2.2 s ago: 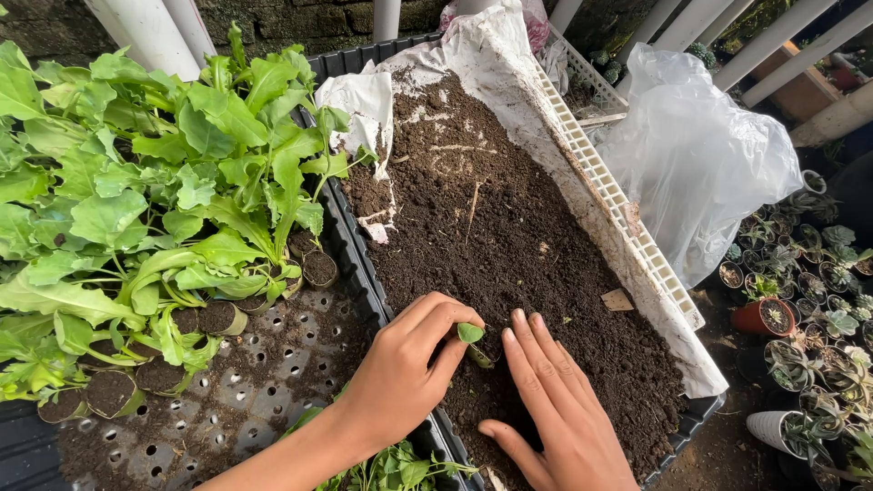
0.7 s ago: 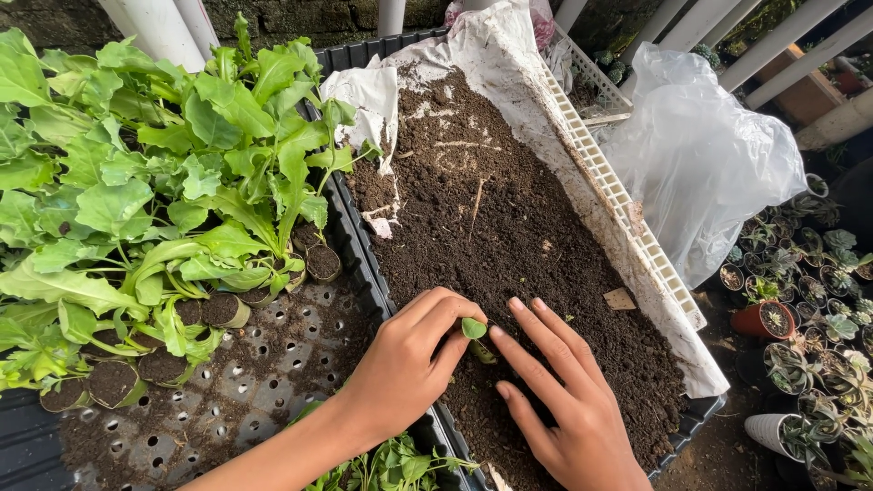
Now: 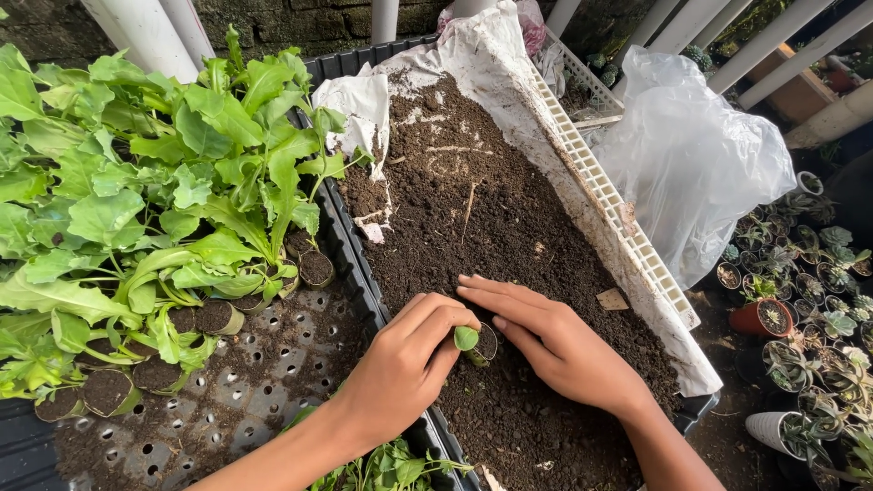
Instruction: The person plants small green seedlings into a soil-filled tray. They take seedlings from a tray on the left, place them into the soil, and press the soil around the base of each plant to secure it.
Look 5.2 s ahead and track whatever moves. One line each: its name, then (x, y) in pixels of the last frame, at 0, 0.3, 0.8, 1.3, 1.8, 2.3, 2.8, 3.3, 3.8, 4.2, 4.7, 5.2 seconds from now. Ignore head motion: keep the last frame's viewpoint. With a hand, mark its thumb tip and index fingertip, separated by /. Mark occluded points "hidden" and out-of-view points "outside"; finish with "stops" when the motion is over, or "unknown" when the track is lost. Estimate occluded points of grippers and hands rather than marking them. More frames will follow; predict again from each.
left hand: (454, 339)/(472, 334) (452, 335)/(477, 327) (454, 334)/(474, 317) (452, 336)/(473, 324) (455, 342)/(478, 310) (456, 337)/(472, 330) (451, 335)/(468, 333) (445, 334)/(468, 329) (444, 336)/(469, 325) (445, 335)/(471, 324) (442, 335)/(471, 325) (448, 326)/(468, 307)
right hand: (495, 322)/(458, 291) (500, 338)/(479, 316) (506, 340)/(477, 317) (492, 384)/(484, 318) (509, 373)/(478, 348) (501, 372)/(481, 345) (497, 370)/(485, 331) (489, 379)/(485, 333) (485, 389)/(471, 346) (487, 393)/(480, 343) (499, 360)/(480, 322) (479, 369)/(471, 315)

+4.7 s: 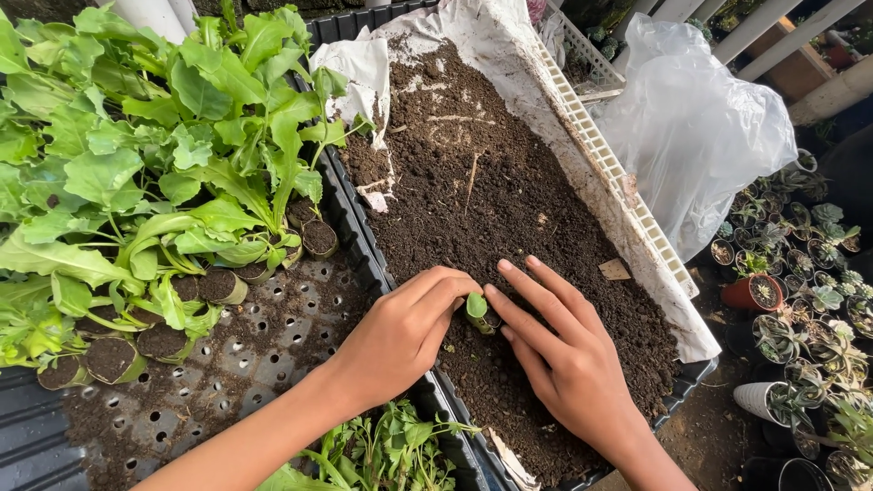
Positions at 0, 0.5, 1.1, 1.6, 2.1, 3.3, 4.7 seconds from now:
leaf pot with tiny round-leaved seedling: (482, 316) (478, 312) (451, 314) (239, 351) (189, 341) (252, 343) (197, 332)
left hand: (450, 305)/(479, 295) (456, 296)/(475, 277) (389, 322)/(409, 281) (208, 406)/(221, 351) (173, 407)/(158, 331) (172, 330)/(180, 343) (120, 327)/(127, 305)
right hand: (506, 329)/(488, 291) (486, 338)/(478, 285) (451, 339)/(462, 294) (261, 371)/(252, 325) (221, 355)/(208, 313) (282, 358)/(272, 315) (220, 338)/(208, 308)

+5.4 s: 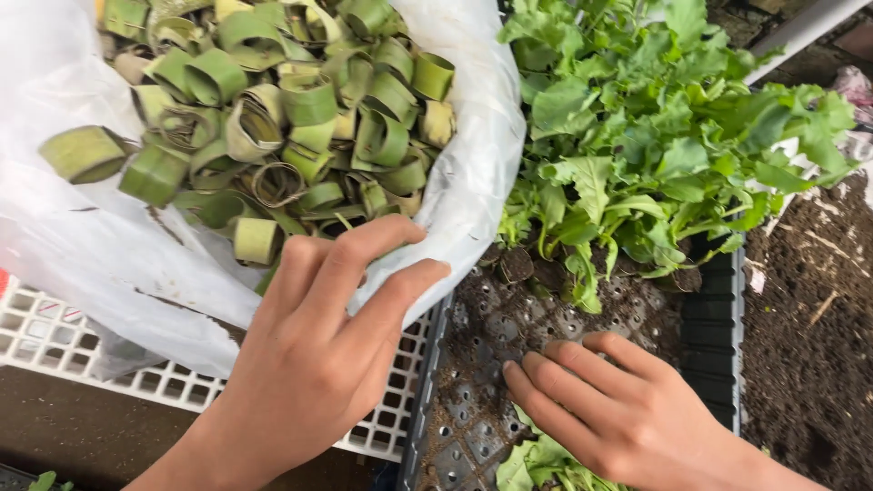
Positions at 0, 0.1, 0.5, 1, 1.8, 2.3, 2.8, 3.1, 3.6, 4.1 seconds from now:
rolled green leaf ring pot: hidden hidden (372, 140) (376, 143) (856, 396) (866, 478) (853, 465) (859, 464) (850, 464) (850, 464)
seedling with long wavy leaves: (602, 417) (602, 417) (602, 417) (602, 417) (602, 417) hidden hidden hidden hidden (624, 396)
left hand: (400, 290)/(430, 274) (352, 264)/(384, 246) (345, 197)/(359, 146) (303, 207)/(379, 146) (825, 383)/(820, 390) (819, 456)/(841, 471) (827, 440)/(827, 458) (802, 435)/(856, 456) (714, 444)/(727, 434) (599, 464)/(587, 446)
right hand: (537, 400)/(516, 371) (498, 352)/(479, 327) (436, 189)/(415, 149) (423, 160)/(408, 153) (848, 441)/(827, 415) outside/(872, 488) outside/(855, 474) outside/(869, 468) outside/(794, 482) outside/(641, 490)

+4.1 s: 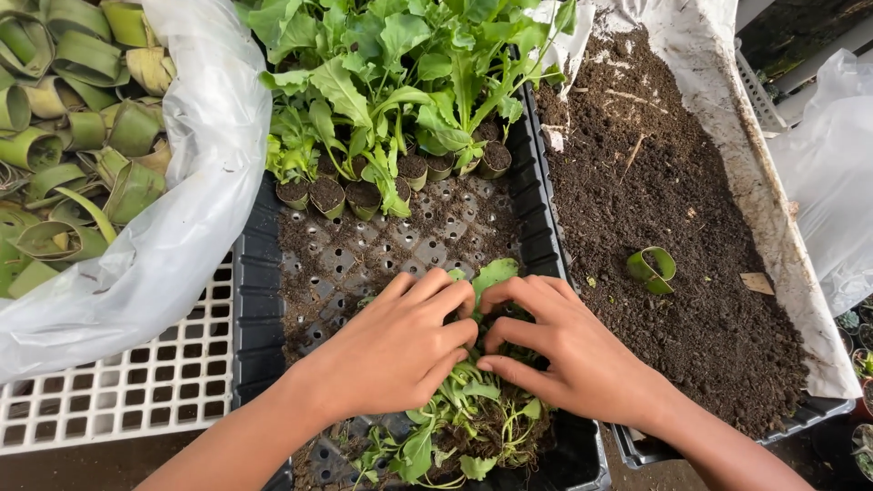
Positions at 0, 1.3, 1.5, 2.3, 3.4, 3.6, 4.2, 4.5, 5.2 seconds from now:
seedling with long wavy leaves: (484, 289) (474, 297) (475, 297) (503, 275) (582, 268) (626, 242) (698, 229) (672, 228) (651, 225)
left hand: (463, 353)/(454, 343) (453, 311)/(455, 302) (453, 312)/(455, 305) (509, 352)/(515, 299) (597, 304)/(607, 288) (644, 283)/(654, 261) (690, 254)/(701, 244) (665, 251)/(676, 246) (657, 250)/(670, 246)
right hand: (479, 368)/(494, 358) (480, 329)/(491, 310) (486, 324)/(492, 307) (511, 334)/(522, 318) (566, 307)/(563, 277) (613, 302)/(629, 262) (666, 299)/(668, 262) (687, 285)/(682, 258) (688, 265)/(680, 243)

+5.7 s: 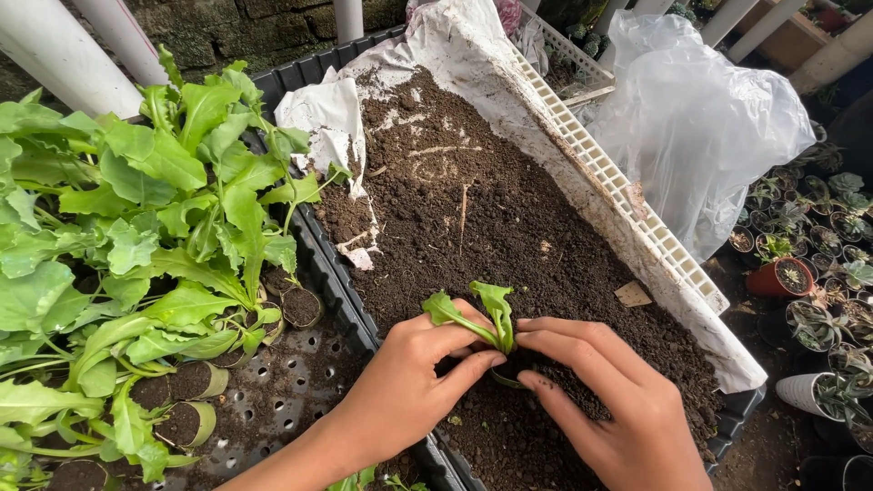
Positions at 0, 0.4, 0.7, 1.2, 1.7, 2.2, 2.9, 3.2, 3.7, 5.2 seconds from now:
left hand: (501, 357)/(513, 342) (504, 357)/(510, 349) (503, 358)/(510, 348) (500, 354)/(507, 348) (501, 354)/(501, 355) (506, 360)/(515, 350) (505, 357)/(508, 352) (506, 358)/(505, 356) (505, 360)/(507, 352) (505, 362)/(500, 360)
right hand: (525, 382)/(519, 344) (546, 387)/(524, 342) (560, 367)/(541, 348) (523, 408)/(519, 346) (526, 397)/(517, 355) (549, 405)/(519, 373) (548, 392)/(508, 369) (556, 393)/(526, 368) (568, 388)/(524, 364) (552, 394)/(548, 320)

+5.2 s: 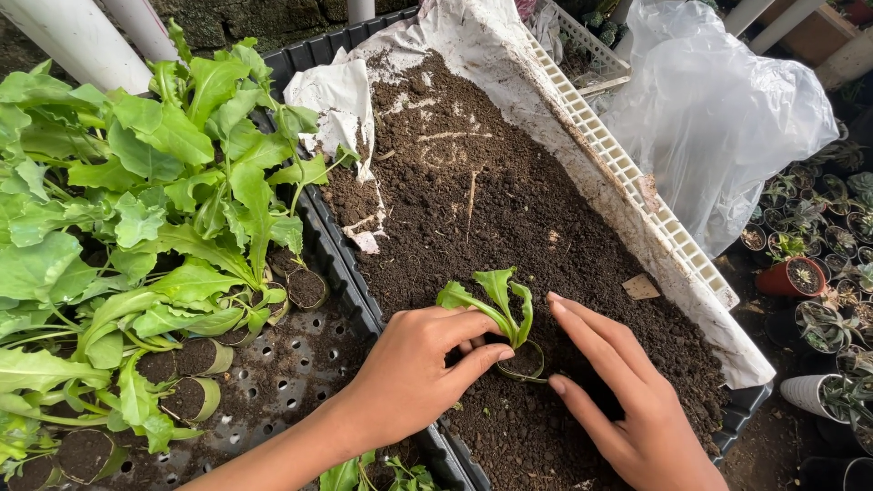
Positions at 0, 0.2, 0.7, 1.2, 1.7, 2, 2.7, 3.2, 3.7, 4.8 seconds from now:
left hand: (510, 351)/(504, 348) (509, 352)/(511, 344) (510, 354)/(511, 349) (510, 349)/(509, 347) (510, 345)/(511, 341) (509, 347)/(510, 344) (511, 351)/(497, 345) (486, 345)/(498, 351) stops
right hand: (556, 384)/(554, 310) (546, 388)/(524, 337) (571, 363)/(547, 330) (560, 381)/(533, 340) (558, 388)/(523, 355) (561, 393)/(516, 363) (543, 389)/(535, 332) (560, 369)/(548, 353) (556, 372)/(542, 337) (547, 406)/(522, 347)

